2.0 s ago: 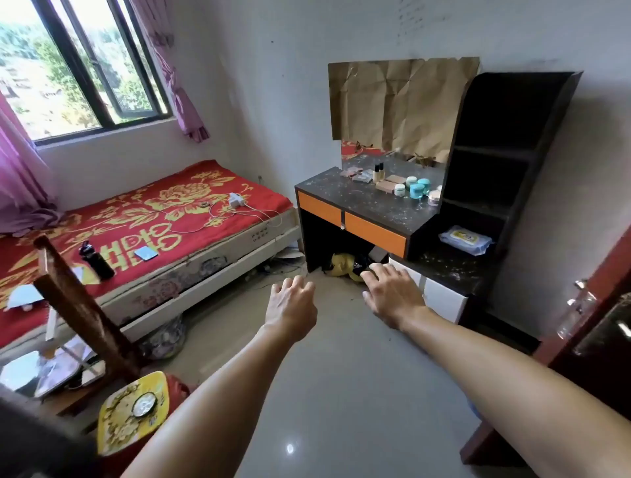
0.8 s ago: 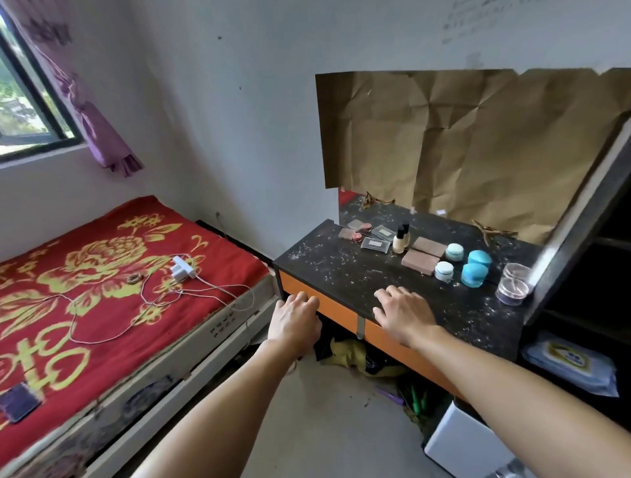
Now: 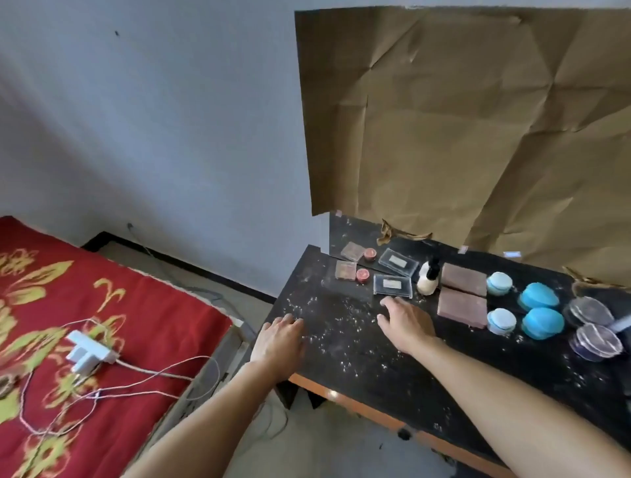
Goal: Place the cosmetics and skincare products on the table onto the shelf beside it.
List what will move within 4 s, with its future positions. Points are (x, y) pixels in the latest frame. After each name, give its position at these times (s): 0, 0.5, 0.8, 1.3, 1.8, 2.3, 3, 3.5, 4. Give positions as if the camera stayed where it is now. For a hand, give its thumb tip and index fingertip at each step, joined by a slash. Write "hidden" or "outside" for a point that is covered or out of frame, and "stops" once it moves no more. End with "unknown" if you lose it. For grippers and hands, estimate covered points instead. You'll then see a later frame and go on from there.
small round coral pot: (363, 276) (363, 276) (364, 274) (388, 280) (396, 282) (470, 311) outside outside outside
small square pink compact: (346, 270) (346, 270) (346, 270) (348, 274) (351, 277) (397, 280) outside outside outside
left hand: (305, 333)/(303, 327) (320, 285)/(318, 284) (333, 268)/(334, 263) (353, 275)/(352, 263) (353, 279)/(343, 277) (405, 266)/(404, 273) outside outside outside
right hand: (378, 312)/(381, 302) (361, 267)/(369, 263) (360, 268)/(369, 271) (384, 279)/(389, 273) (391, 280)/(395, 277) (469, 304)/(469, 307) outside outside outside

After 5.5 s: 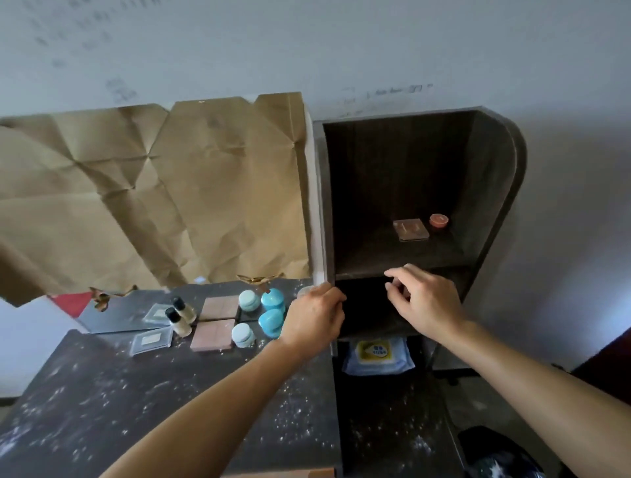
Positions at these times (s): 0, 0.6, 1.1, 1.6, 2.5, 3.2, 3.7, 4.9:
clear rectangular makeup case: (152, 341) (152, 341) (152, 341) (158, 340) (167, 344) (325, 344) (367, 248) (359, 239)
foundation bottle with black cap: (179, 323) (179, 323) (179, 323) (178, 324) (216, 340) (408, 379) (452, 275) (382, 212)
left hand: (338, 307)/(340, 304) (110, 401)/(113, 402) (99, 374)/(102, 367) (143, 346)/(151, 325) (165, 344)/(167, 340) (325, 345)/(322, 333) (371, 250)/(371, 232) (358, 273)/(361, 249)
right hand: (388, 285)/(387, 274) (192, 373)/(196, 360) (166, 325)/(177, 316) (170, 326)/(178, 326) (197, 343)/(216, 344) (381, 389)/(403, 391) (430, 285)/(447, 280) (389, 226)/(394, 208)

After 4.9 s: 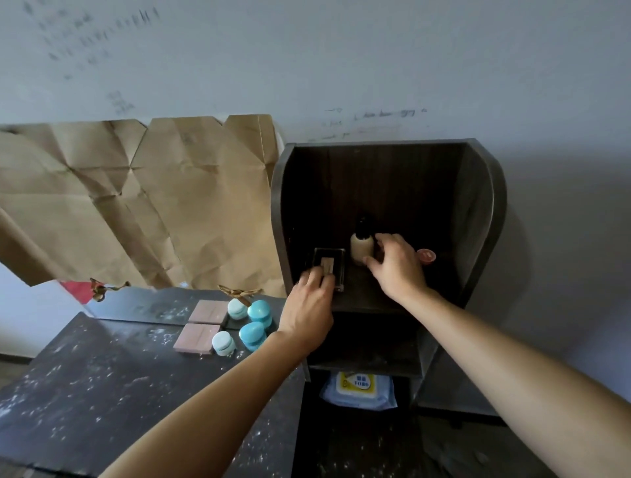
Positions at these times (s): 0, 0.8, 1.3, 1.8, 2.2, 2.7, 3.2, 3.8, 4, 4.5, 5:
pink rectangular palette: (196, 338) (196, 338) (196, 338) (198, 334) (192, 346) (180, 357) (223, 383) (360, 371) (384, 350) (403, 345) hidden
small white-lidded jar: (224, 344) (224, 344) (221, 342) (221, 356) (217, 362) (224, 371) (296, 407) (429, 450) (438, 442) (431, 408) (379, 328)
left hand: (320, 305)/(330, 279) (124, 428)/(129, 417) (130, 377)/(134, 373) (189, 342)/(198, 323) (191, 355)/(196, 329) (185, 352)/(183, 352) (234, 361)/(236, 369) (358, 375)/(356, 364) (376, 343)/(364, 341) (400, 338)/(382, 335) (339, 388)/(340, 367)
right hand: (365, 257)/(375, 238) (211, 380)/(221, 365) (206, 348)/(213, 331) (207, 355)/(217, 340) (197, 358)/(214, 345) (203, 369)/(221, 358) (271, 408)/(294, 388) (404, 455)/(431, 429) (419, 442)/(440, 417) (419, 411)/(434, 384) (371, 336)/(382, 322)

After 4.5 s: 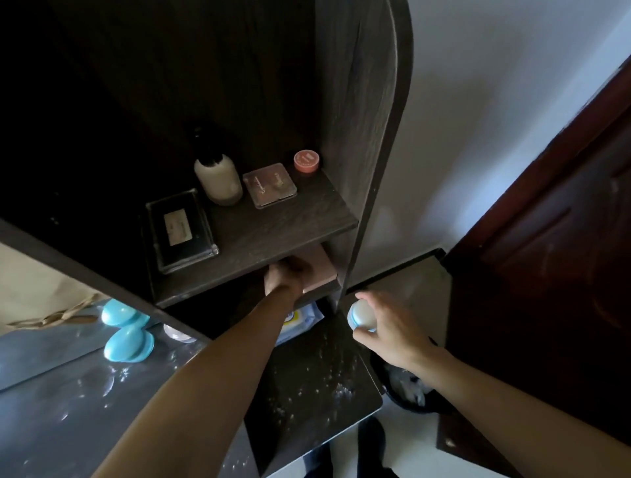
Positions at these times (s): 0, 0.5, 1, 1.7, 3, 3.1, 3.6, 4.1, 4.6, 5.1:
small white-lidded jar: (362, 316) (282, 264) (263, 267) stops
teal cream jar: (129, 345) (129, 345) (129, 345) (129, 345) (140, 352) (141, 364) (202, 392) (242, 377) (242, 296) (237, 278)
clear round powder jar: (180, 333) (180, 333) (180, 333) (180, 333) (194, 400) (206, 399) (283, 321) (273, 289) (278, 287) (278, 287)
left hand: (308, 261)/(288, 265) (266, 347)/(258, 325) (263, 356)/(249, 331) (115, 459)/(117, 450) (146, 371)/(125, 343) (147, 386)/(127, 355) (212, 417)/(190, 381) (258, 397)/(225, 366) (252, 311)/(223, 290) (243, 295)/(234, 289)
right hand: (354, 328)/(357, 293) (279, 277)/(284, 254) (266, 279)/(264, 260) (189, 403)/(180, 393) (175, 430)/(197, 379) (187, 430)/(210, 382) (269, 357)/(280, 306) (268, 309)/(272, 274) (312, 303)/(304, 278) (319, 307)/(310, 288)

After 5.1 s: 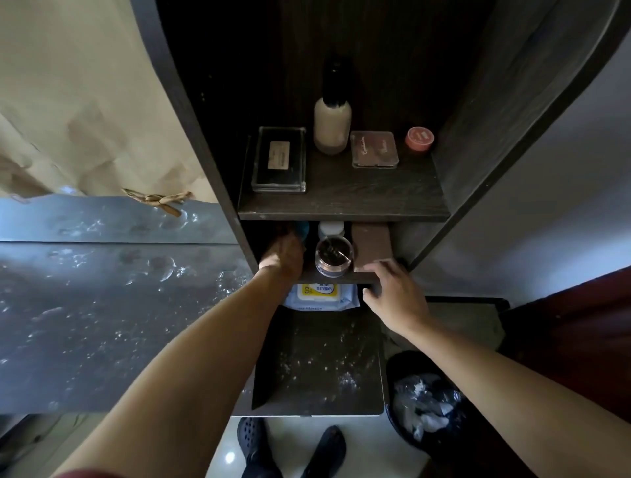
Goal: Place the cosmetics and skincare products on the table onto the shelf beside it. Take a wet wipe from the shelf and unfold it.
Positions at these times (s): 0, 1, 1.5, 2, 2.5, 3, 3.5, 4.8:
blue wet wipe pack: (320, 295) (320, 295) (315, 289) (324, 289) (317, 292) (322, 292) (323, 291) (316, 346)
left hand: (300, 247)/(294, 240) (288, 342)/(288, 329) (303, 325)/(294, 296) (300, 300)/(302, 280) (300, 307)/(298, 289) (309, 290)/(303, 290) (308, 293)/(306, 291) (294, 342)/(292, 357)
right hand: (366, 289)/(364, 268) (324, 306)/(331, 291) (318, 297)/(323, 282) (332, 270)/(338, 269) (322, 285)/(324, 286) (319, 281)/(311, 280) (325, 279)/(318, 278) (328, 333)/(327, 332)

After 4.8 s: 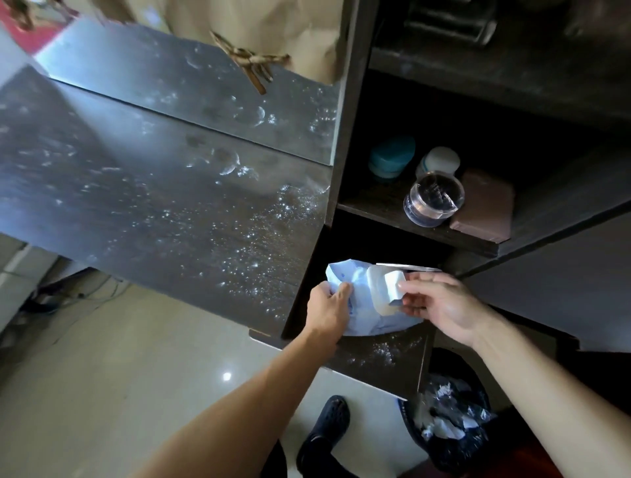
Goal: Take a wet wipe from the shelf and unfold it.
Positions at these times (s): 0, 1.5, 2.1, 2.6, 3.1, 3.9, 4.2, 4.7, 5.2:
blue wet wipe pack: (375, 298) (252, 306) (251, 309) (248, 310) (247, 309) (252, 304) stops
white wet wipe: hidden hidden hidden hidden hidden (347, 254) (377, 346) (340, 348) (342, 341)
left hand: (349, 284)/(342, 300) (222, 308)/(220, 314) (221, 309)/(217, 316) (219, 311)/(211, 327) (217, 311)/(209, 326) (250, 324)/(253, 316) (263, 327)/(280, 291) (201, 320)/(239, 297) (212, 346)/(245, 306)
right hand: (398, 288)/(396, 286) (257, 297)/(261, 303) (261, 296)/(263, 300) (260, 291)/(263, 294) (259, 289)/(262, 295) (393, 189)/(405, 197) (351, 246)/(356, 258) (310, 258)/(320, 284) (282, 297)/(320, 275)

